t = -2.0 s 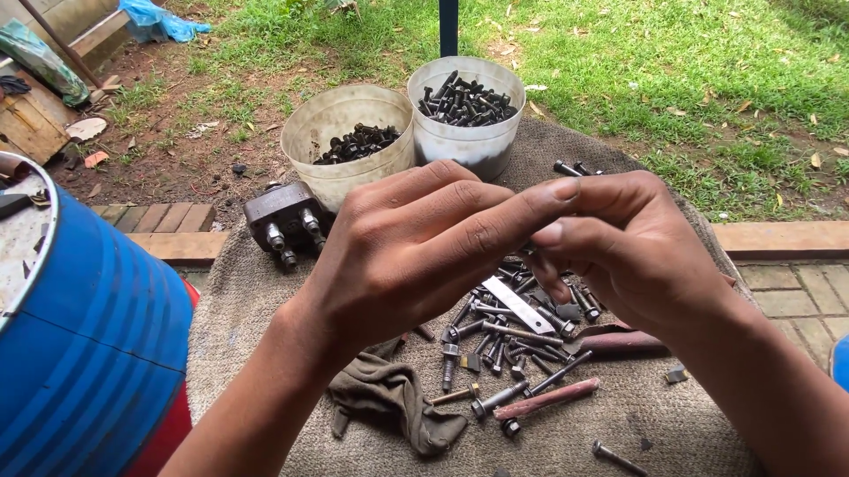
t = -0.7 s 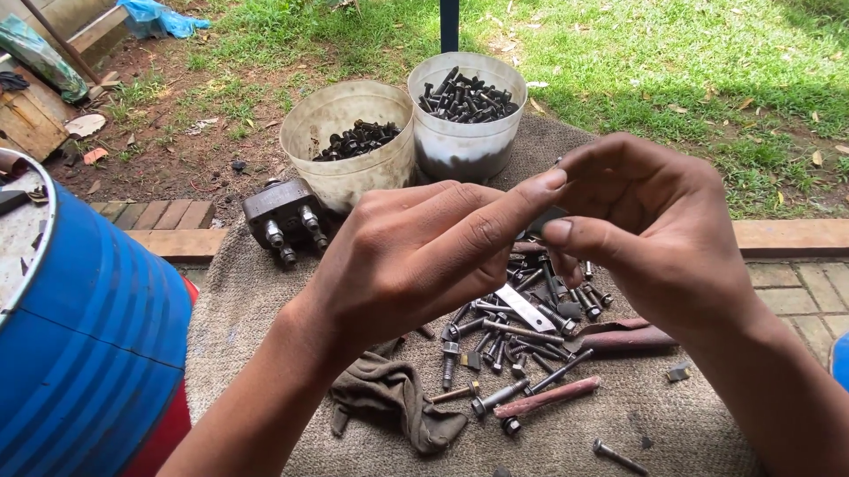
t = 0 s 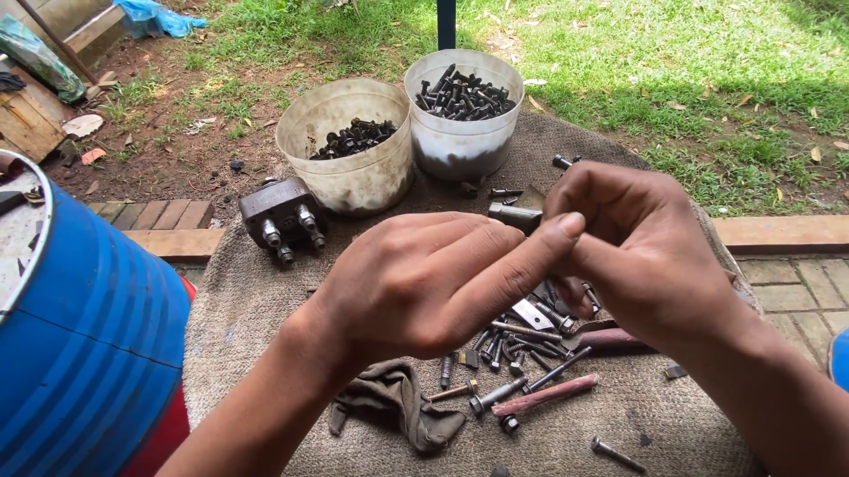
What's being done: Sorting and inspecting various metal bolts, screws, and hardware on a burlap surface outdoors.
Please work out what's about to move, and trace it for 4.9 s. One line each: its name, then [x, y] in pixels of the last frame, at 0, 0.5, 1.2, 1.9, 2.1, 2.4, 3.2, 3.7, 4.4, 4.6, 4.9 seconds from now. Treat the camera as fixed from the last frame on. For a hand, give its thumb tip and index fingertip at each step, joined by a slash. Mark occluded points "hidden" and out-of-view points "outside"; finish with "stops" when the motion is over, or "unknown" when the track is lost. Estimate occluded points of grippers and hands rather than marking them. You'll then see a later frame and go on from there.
left hand: [525, 248]/[567, 218] [524, 252]/[565, 221] [524, 250]/[561, 214] [530, 254]/[564, 213] [526, 257]/[564, 215] [526, 255]/[563, 212] [533, 264]/[567, 216] [532, 261]/[568, 218] [532, 257]/[562, 208] [528, 252]/[555, 198] [528, 261]/[552, 198]
right hand: [529, 234]/[554, 248] [536, 223]/[566, 225] [526, 237]/[569, 238] [540, 220]/[577, 223] [540, 219]/[576, 222] [542, 254]/[574, 235] [545, 239]/[583, 234] [547, 222]/[590, 229] [542, 220]/[564, 163] [545, 243]/[568, 225] [522, 276]/[541, 267]

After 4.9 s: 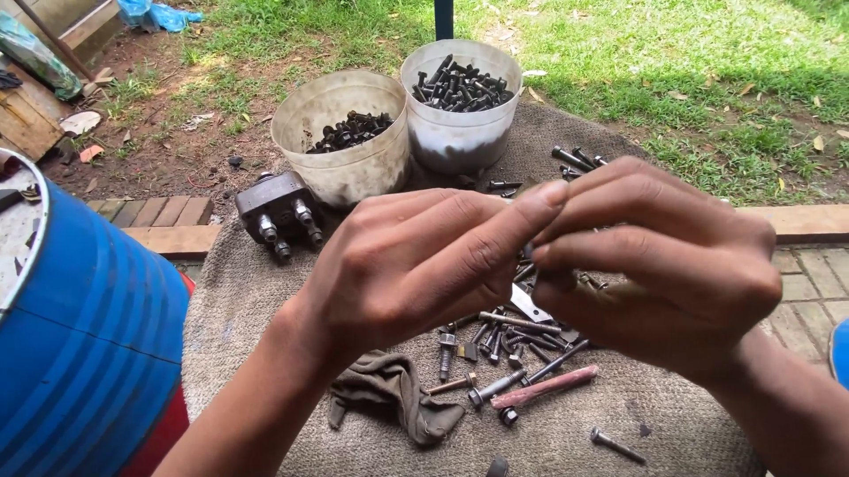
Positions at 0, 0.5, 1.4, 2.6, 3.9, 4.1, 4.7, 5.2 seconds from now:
left hand: [525, 252]/[549, 188] [527, 260]/[545, 188] [528, 264]/[551, 201] [524, 240]/[569, 208] [535, 267]/[564, 208] [538, 263]/[566, 212] [534, 252]/[568, 215] [537, 261]/[573, 212]
right hand: [519, 268]/[539, 258] [522, 265]/[539, 265] [538, 283]/[521, 249] [541, 251]/[546, 236] [528, 238]/[569, 246] [531, 241]/[565, 228] [533, 237]/[572, 237] [538, 231]/[580, 234]

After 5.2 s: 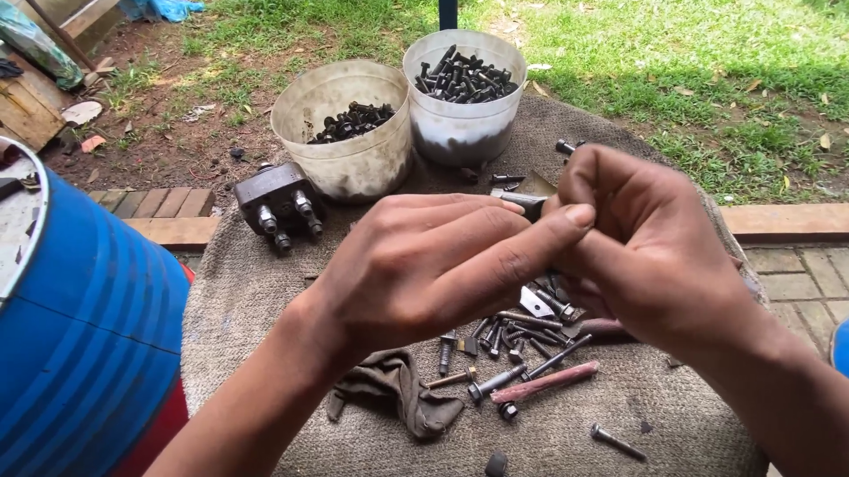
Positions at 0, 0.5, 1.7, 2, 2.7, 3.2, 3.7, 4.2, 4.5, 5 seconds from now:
metal flange bolt: hidden hidden [517, 235] hidden hidden hidden [533, 267] [533, 264] [532, 260] [530, 252]
small gray sandpaper piece: hidden hidden [536, 256] [542, 254] [542, 256] [542, 258] [545, 266] [545, 259] [546, 265] [552, 265]
left hand: [538, 256]/[575, 205] [536, 255]/[578, 209] [515, 240]/[546, 172] [536, 258]/[561, 188] [543, 269]/[571, 188] [540, 263]/[564, 187] [544, 265]/[565, 189] [545, 260]/[564, 192] [554, 267]/[562, 192] [558, 268]/[578, 194]
right hand: [538, 225]/[581, 228] [538, 229]/[583, 237] [547, 274]/[550, 270] [543, 277]/[555, 266] [543, 283]/[552, 261] [533, 268]/[556, 262] [527, 286]/[560, 281] [536, 272]/[560, 264] [534, 285]/[562, 281] [545, 269]/[567, 263]

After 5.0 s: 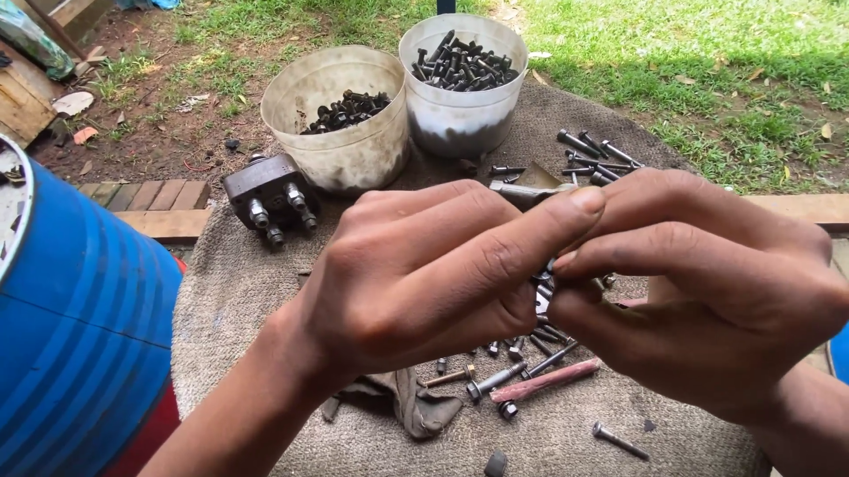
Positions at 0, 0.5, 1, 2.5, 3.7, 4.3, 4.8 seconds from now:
small gray sandpaper piece: [550, 265] [581, 267] hidden hidden hidden [565, 241] hidden
left hand: [556, 271]/[578, 191] [528, 218]/[561, 170] [562, 269]/[609, 234] [555, 252]/[597, 217] [563, 253]/[602, 209] [575, 270]/[615, 226] [561, 265]/[605, 222]
right hand: [543, 269]/[566, 263] [574, 283]/[615, 268] [581, 276]/[548, 248] [544, 224]/[591, 232] [550, 224]/[613, 237] [560, 221]/[622, 244] [559, 235]/[625, 245]

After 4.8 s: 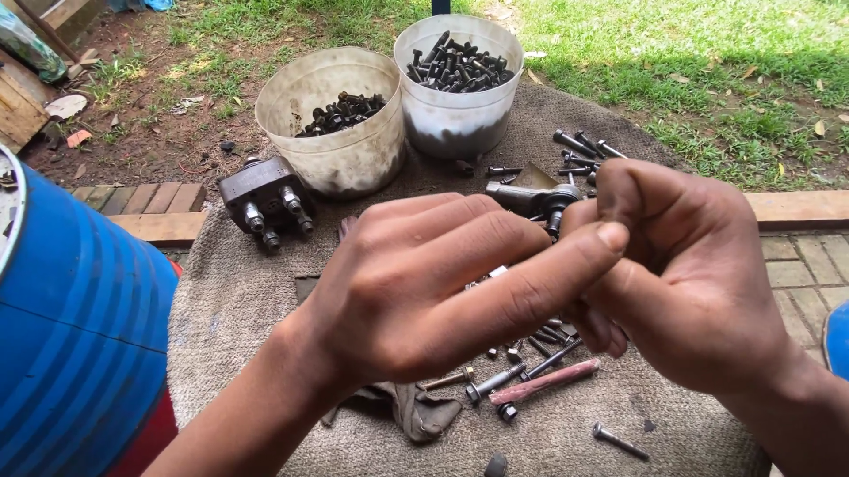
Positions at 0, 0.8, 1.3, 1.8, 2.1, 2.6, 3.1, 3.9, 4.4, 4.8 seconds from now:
left hand: [566, 276]/[611, 232] [579, 279]/[606, 202] [597, 317]/[603, 207] [566, 258]/[588, 184] [549, 228]/[571, 165] [549, 218]/[576, 167] [553, 219]/[567, 171] [558, 228]/[570, 170] [558, 227]/[567, 172] [564, 244]/[579, 183]
right hand: [563, 244]/[630, 255] [553, 242]/[613, 261] [556, 234]/[586, 263] [552, 243]/[575, 254] [559, 238]/[552, 241] [537, 224]/[556, 240] [544, 207]/[572, 246] [554, 202]/[585, 181] [557, 207]/[585, 201] [567, 199]/[589, 201]

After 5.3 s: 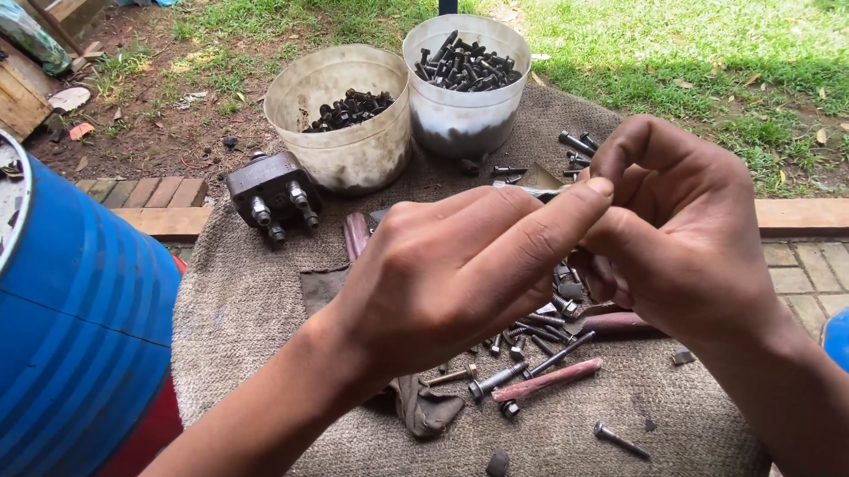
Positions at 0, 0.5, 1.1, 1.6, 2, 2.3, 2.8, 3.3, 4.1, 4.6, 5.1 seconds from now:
left hand: [549, 232]/[595, 186] [551, 235]/[589, 186] [556, 245]/[595, 187] [561, 250]/[600, 193] [581, 283]/[633, 251] [576, 288]/[621, 238] [590, 306]/[648, 265] [592, 340]/[652, 273] [586, 259]/[634, 233] [581, 272]/[624, 228] [554, 298]/[620, 226]
right hand: [566, 206]/[605, 192] [564, 230]/[611, 208] [566, 235]/[611, 211] [574, 237]/[622, 219] [605, 222]/[626, 198] [596, 262]/[624, 250] [569, 257]/[620, 244] [577, 269]/[632, 255] [601, 250]/[638, 243] [599, 248]/[637, 241] [585, 252]/[624, 243]

